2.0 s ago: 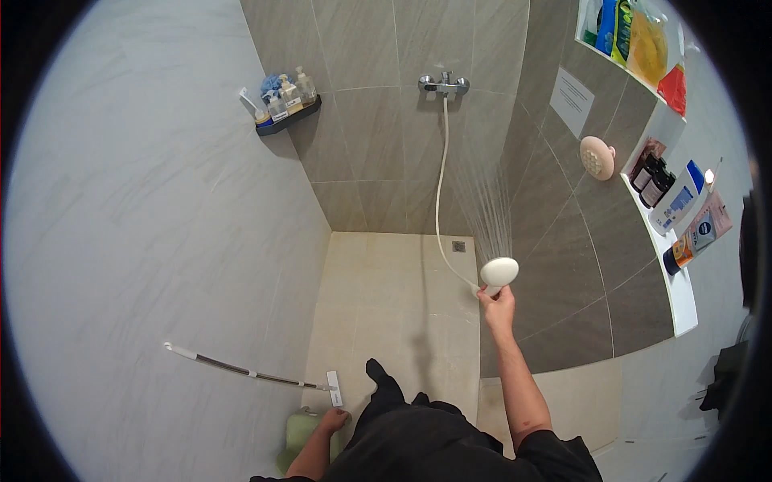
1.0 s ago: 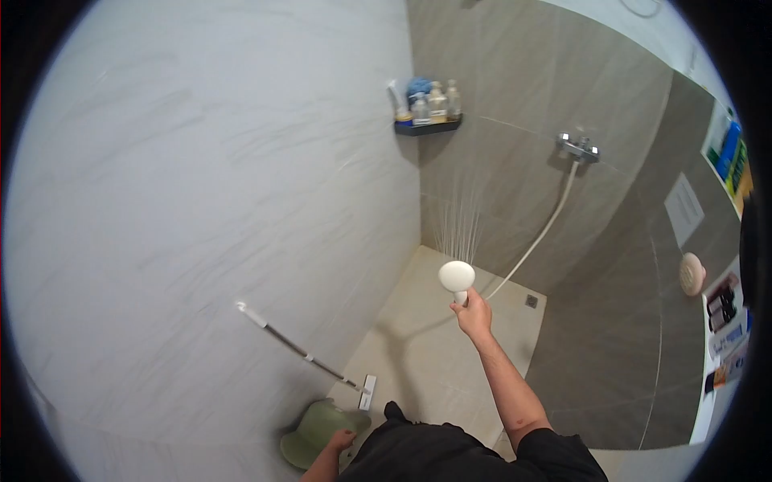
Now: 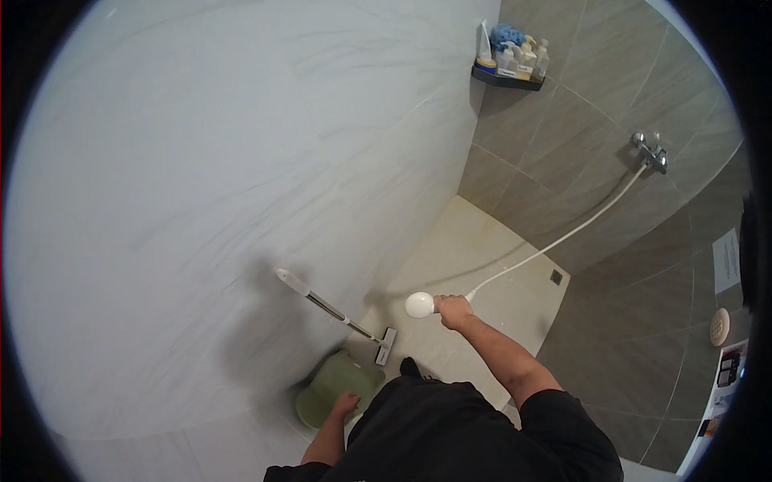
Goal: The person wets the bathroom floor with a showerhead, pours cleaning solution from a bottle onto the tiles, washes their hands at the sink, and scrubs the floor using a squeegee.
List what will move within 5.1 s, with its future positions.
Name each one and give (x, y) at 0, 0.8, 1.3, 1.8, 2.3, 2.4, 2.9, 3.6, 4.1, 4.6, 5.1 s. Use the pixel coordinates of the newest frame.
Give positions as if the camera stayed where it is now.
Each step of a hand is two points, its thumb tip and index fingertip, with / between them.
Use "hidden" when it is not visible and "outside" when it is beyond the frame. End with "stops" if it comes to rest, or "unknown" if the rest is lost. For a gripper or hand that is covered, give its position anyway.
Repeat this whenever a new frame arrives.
white handheld showerhead: (421, 305) (519, 320) (495, 285) (559, 265) (514, 251) (502, 241) (527, 187) (548, 181) (558, 175) (600, 135) (616, 49)
left hand: (359, 395)/(358, 399) (384, 368)/(379, 369) (427, 373)/(420, 372) (412, 373)/(405, 377) (447, 292)/(443, 294) (459, 283)/(455, 282) (512, 231)/(504, 210) (554, 219)/(550, 205) (564, 198)/(559, 190) (601, 161)/(594, 154) (585, 71)/(584, 54)
right hand: (446, 315)/(440, 307) (534, 333)/(531, 325) (521, 297)/(518, 291) (557, 284)/(561, 272) (526, 268)/(526, 259) (512, 257)/(514, 247) (518, 204)/(523, 199) (553, 199)/(555, 193) (660, 155)/(670, 147) (627, 148)/(630, 124) (623, 54)/(622, 35)

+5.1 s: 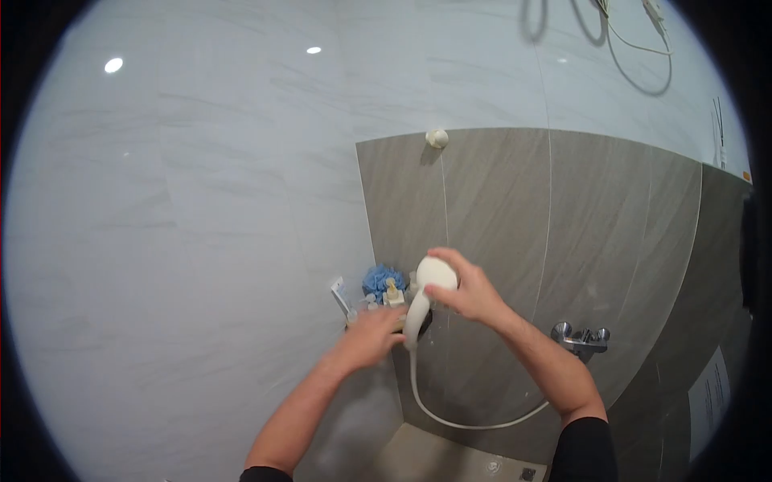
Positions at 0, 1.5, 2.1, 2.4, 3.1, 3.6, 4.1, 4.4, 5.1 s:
white handheld showerhead: (434, 278) (448, 66) stops
left hand: (396, 336)/(397, 309) (220, 247)/(213, 219) (216, 244)/(211, 223) (215, 245)/(212, 222) (208, 241)/(210, 219) (214, 238)/(210, 222) (216, 248)/(214, 234) (212, 248)/(212, 233) outside
right hand: (435, 288)/(437, 250) (435, 69)/(451, 47) (429, 73)/(441, 54) (430, 71)/(443, 50) (609, 205)/(612, 184) unknown

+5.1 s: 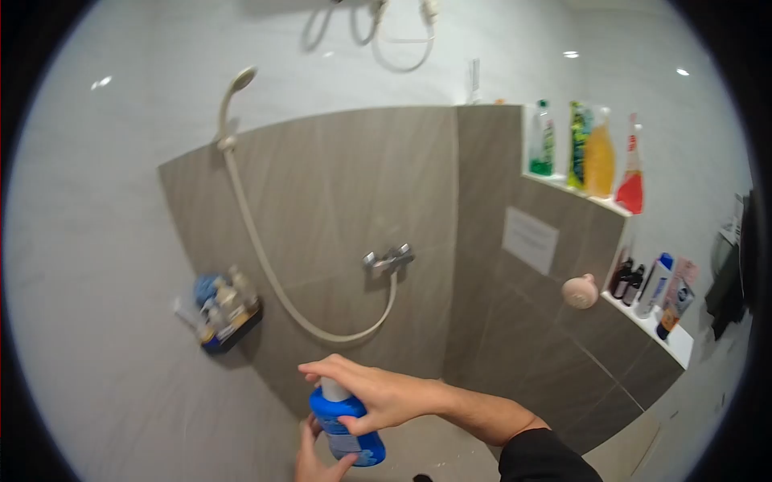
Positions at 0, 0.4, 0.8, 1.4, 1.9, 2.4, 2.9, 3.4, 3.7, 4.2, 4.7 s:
blue cleaning solution bottle: (347, 428) (339, 433) (356, 461) (359, 463) (348, 417) (324, 408) (310, 409) (302, 411) (300, 411) (298, 412) (292, 412)
white bottle cap: (334, 388) (323, 411) (318, 471) (289, 477) outside hidden hidden hidden hidden hidden hidden
left hand: (348, 452)/(322, 421) (345, 461)/(320, 442) (317, 479)/(316, 461) (294, 478)/(290, 475) outside unknown
right hand: (349, 415)/(308, 363) (331, 461)/(318, 425) (353, 481)/(336, 454) (367, 472)/(343, 453) (353, 426)/(320, 416) (328, 414)/(296, 411) (314, 414)/(282, 412) (305, 416)/(275, 413) unknown

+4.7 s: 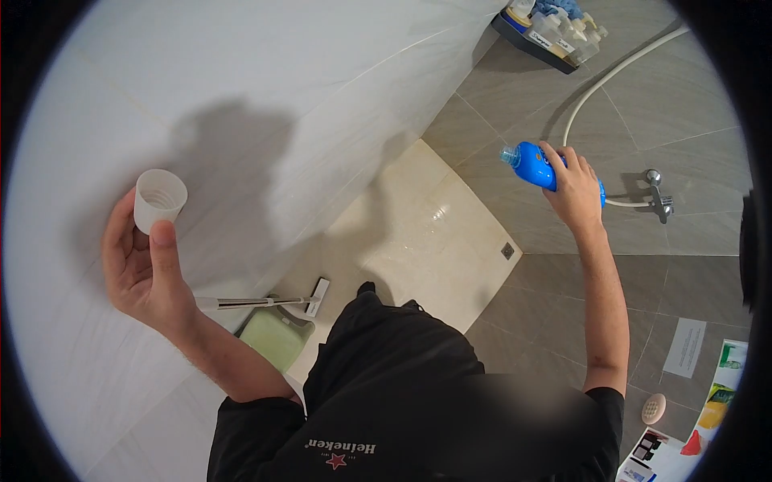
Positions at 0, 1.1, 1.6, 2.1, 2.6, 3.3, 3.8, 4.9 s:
blue cleaning solution bottle: (545, 170) (572, 173) (621, 249) (622, 288) (628, 252) (597, 235) (596, 200) (563, 214)
white bottle cap: (159, 200) (157, 200) (143, 202) (146, 188) (154, 186) (160, 182) (415, 269) (544, 267)
left hand: (150, 214)/(129, 193) (153, 217)/(131, 196) (145, 214)/(128, 195) (153, 200)/(135, 183) (161, 198)/(140, 180) (165, 195)/(144, 177) (419, 276)/(414, 202) (582, 288)/(560, 187)
right hand: (552, 184)/(545, 143) (578, 190)/(579, 153) (620, 265)/(636, 243) (621, 300)/(640, 280) (627, 268)/(649, 246) (598, 257)/(620, 228) (615, 233)/(645, 197) (582, 251)/(612, 201)

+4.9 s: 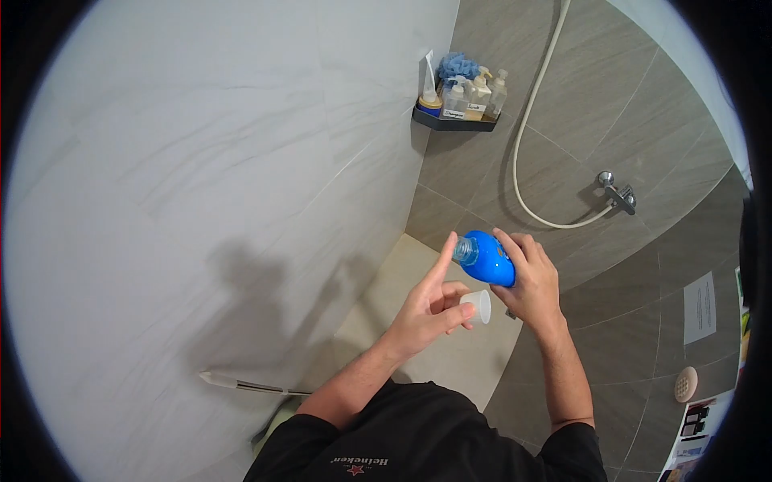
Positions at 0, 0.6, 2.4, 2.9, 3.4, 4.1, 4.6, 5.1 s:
blue cleaning solution bottle: (489, 259) (481, 291) hidden hidden hidden hidden hidden hidden
white bottle cap: (475, 307) (466, 277) hidden hidden hidden hidden hidden hidden
left hand: (471, 308)/(446, 242) (464, 292)/(467, 223) unknown
right hand: (501, 282)/(501, 231) (495, 313)/(503, 268) unknown

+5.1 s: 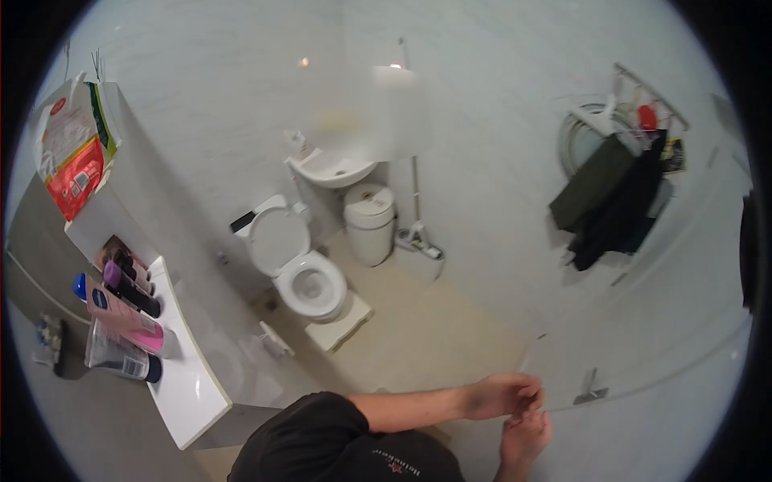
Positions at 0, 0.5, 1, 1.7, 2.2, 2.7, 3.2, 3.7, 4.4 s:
left hand: (533, 378)/(518, 394) (436, 211)/(445, 228) (371, 158)/(390, 160) (342, 155)/(344, 158) (334, 160)/(337, 162) (337, 162)/(340, 160) (333, 156)/(337, 156) (335, 164)/(338, 163) (341, 158)/(341, 162)
right hand: (547, 412)/(534, 405) (498, 232)/(491, 233) (421, 154)/(418, 156) (345, 125)/(341, 132) (327, 122)/(325, 125) (334, 155)/(335, 158) (339, 166)/(338, 169) (333, 159)/(332, 161) (336, 158)/(334, 162)

